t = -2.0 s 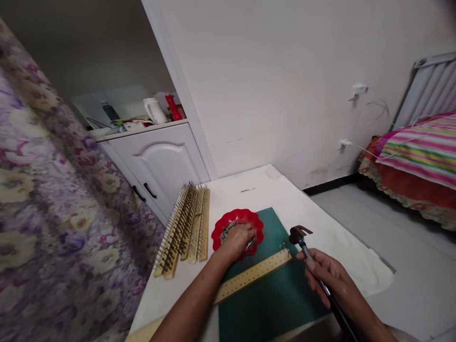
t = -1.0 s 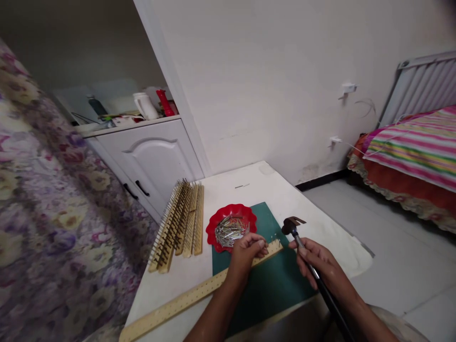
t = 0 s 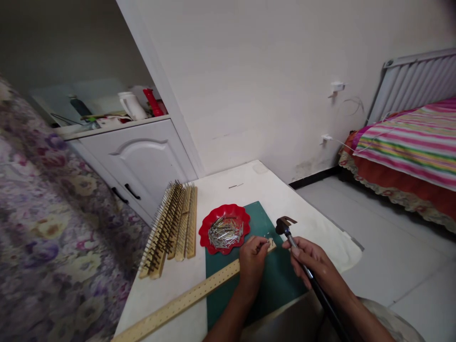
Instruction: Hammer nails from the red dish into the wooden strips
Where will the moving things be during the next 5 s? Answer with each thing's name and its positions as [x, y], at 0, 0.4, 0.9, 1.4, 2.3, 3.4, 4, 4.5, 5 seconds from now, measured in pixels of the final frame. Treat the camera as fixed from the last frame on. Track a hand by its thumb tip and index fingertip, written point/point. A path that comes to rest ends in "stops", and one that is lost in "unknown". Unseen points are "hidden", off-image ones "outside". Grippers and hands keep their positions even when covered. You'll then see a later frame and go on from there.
claw hammer with black handle: [302, 264] [296, 274] [292, 273] [303, 266] [295, 263] [297, 265] stops
steel nail: hidden hidden hidden hidden hidden [236, 229] [242, 233] [257, 241] [260, 243]
left hand: [269, 243]/[271, 246] [267, 246]/[269, 252] [267, 247]/[269, 252] [262, 257]/[265, 259] unknown
right hand: [292, 246]/[284, 247] [283, 257]/[275, 258] [281, 257]/[274, 260] [292, 247]/[285, 247] [286, 248]/[280, 250] stops

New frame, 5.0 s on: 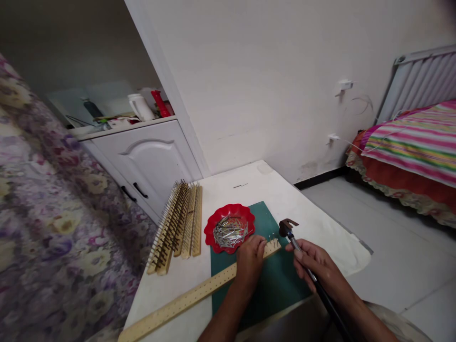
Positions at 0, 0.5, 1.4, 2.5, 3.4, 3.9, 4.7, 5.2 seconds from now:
claw hammer with black handle: [306, 266] [290, 269] [296, 267] [291, 271] [303, 265] [304, 265] [302, 266] [306, 269]
steel nail: hidden hidden hidden hidden hidden hidden [269, 252] [285, 265]
left hand: [264, 241]/[268, 246] [264, 244]/[266, 253] [266, 246]/[268, 250] [264, 247]/[267, 251] [232, 240]/[233, 244] [233, 241]/[235, 243] [268, 258]/[271, 255] [285, 268]/[290, 274]
right hand: [295, 249]/[288, 250] [278, 253]/[272, 255] [284, 250]/[277, 250] [278, 253]/[272, 255] [292, 247]/[286, 248] [292, 248]/[285, 250] [284, 252]/[285, 242] [288, 257]/[286, 247]

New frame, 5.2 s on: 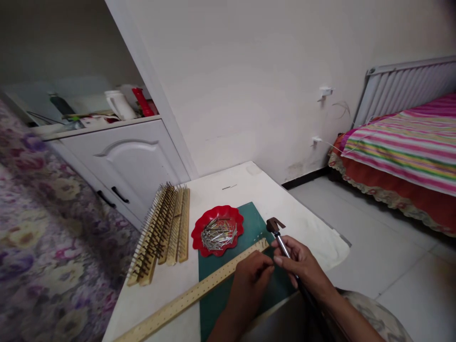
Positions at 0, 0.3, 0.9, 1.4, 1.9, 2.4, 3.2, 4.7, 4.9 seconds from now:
claw hammer with black handle: [292, 267] [298, 264] [297, 265] [292, 271] [279, 275] [283, 274] stops
steel nail: [273, 265] [254, 249] [256, 246] [257, 246] [254, 249] [256, 247] hidden hidden hidden
left hand: [273, 268]/[277, 273] [256, 254]/[257, 255] [256, 248]/[259, 250] [256, 248]/[259, 252] [254, 251]/[257, 257] [255, 250]/[258, 253] [223, 245]/[224, 248] [257, 268]/[257, 266] [260, 268]/[259, 266]
right hand: [275, 257]/[274, 247] [285, 246]/[281, 244] [285, 246]/[280, 246] [280, 252]/[274, 255] [267, 258]/[265, 265] [268, 257]/[265, 260] [269, 257]/[267, 258] [264, 260]/[268, 251] [264, 263]/[267, 252]

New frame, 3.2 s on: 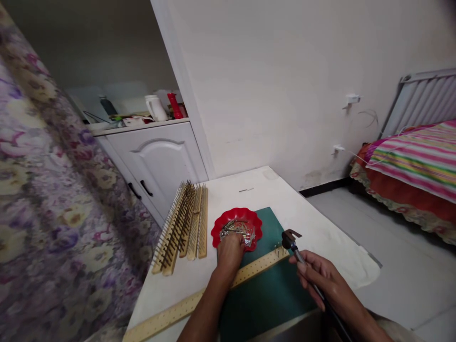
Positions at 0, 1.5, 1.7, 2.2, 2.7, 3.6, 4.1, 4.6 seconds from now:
claw hammer with black handle: [311, 277] [312, 280] [311, 279] [316, 280] [315, 280] [298, 283] [293, 284] [303, 280]
steel nail: hidden [286, 267] [288, 267] [264, 253] [269, 249] [270, 250] [268, 251] hidden
left hand: [242, 245]/[243, 248] [284, 271]/[282, 269] [287, 272]/[285, 270] [263, 253]/[266, 255] [269, 251]/[273, 253] [269, 252]/[273, 255] [267, 253]/[272, 258] [248, 244]/[251, 247]
right hand: [297, 262]/[293, 263] [291, 264]/[293, 256] [292, 267]/[293, 257] [299, 258]/[298, 257] [298, 260]/[296, 258] [284, 262]/[279, 264] [278, 263]/[274, 266] [288, 262]/[285, 264]

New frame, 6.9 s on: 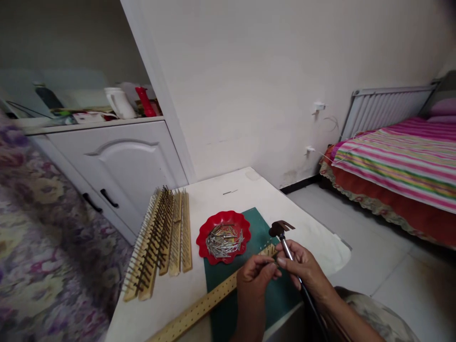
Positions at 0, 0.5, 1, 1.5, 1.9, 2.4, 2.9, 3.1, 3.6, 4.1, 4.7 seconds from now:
claw hammer with black handle: [296, 272] [302, 263] [301, 264] [306, 269] [295, 278] [292, 280] [302, 274] [303, 276] stops
steel nail: [275, 261] [257, 253] [261, 252] [264, 251] [263, 254] [262, 254] [263, 254] [262, 254] hidden hidden hidden
left hand: [274, 265]/[273, 264] [257, 256]/[258, 257] [261, 254]/[264, 258] [263, 254]/[265, 259] [262, 256]/[266, 259] [261, 257]/[265, 261] [263, 257]/[266, 259] [262, 258]/[264, 261] [231, 243]/[234, 245] [233, 240]/[234, 244] [253, 249]/[252, 244]
right hand: [278, 259]/[278, 251] [291, 238]/[286, 238] [290, 239]/[283, 239] [291, 247]/[284, 250] [280, 263]/[274, 266] [277, 263]/[272, 266] [288, 258]/[283, 259] [288, 261]/[282, 262] stops

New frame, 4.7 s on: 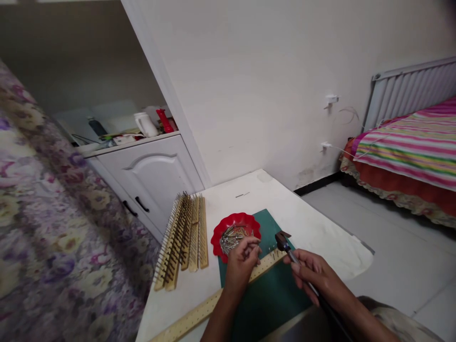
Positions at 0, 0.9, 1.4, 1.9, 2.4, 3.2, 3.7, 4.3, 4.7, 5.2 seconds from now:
claw hammer with black handle: [304, 276] [306, 277] [304, 280] [289, 280] [288, 281] [301, 273] [301, 273] [302, 273] [306, 273] [309, 274]
steel nail: [257, 243] [266, 253] [267, 253] [265, 255] [266, 256] hidden hidden hidden hidden hidden
steel nail: hidden hidden hidden hidden hidden hidden hidden hidden [253, 236] [266, 257]
left hand: [259, 247]/[259, 243] [265, 255]/[268, 257] [267, 256]/[269, 258] [264, 259]/[269, 260] [265, 260]/[269, 260] [246, 246]/[247, 248] [246, 243]/[247, 244] [247, 242]/[249, 245] [249, 239]/[251, 239] [268, 259]/[268, 261]
right hand: [290, 262]/[287, 264] [290, 263]/[287, 264] [288, 263]/[285, 266] [273, 266]/[270, 269] [274, 267]/[273, 270] [286, 257]/[286, 263] [286, 257]/[286, 264] [287, 258]/[285, 263] [290, 257]/[289, 261] [293, 257]/[291, 260]

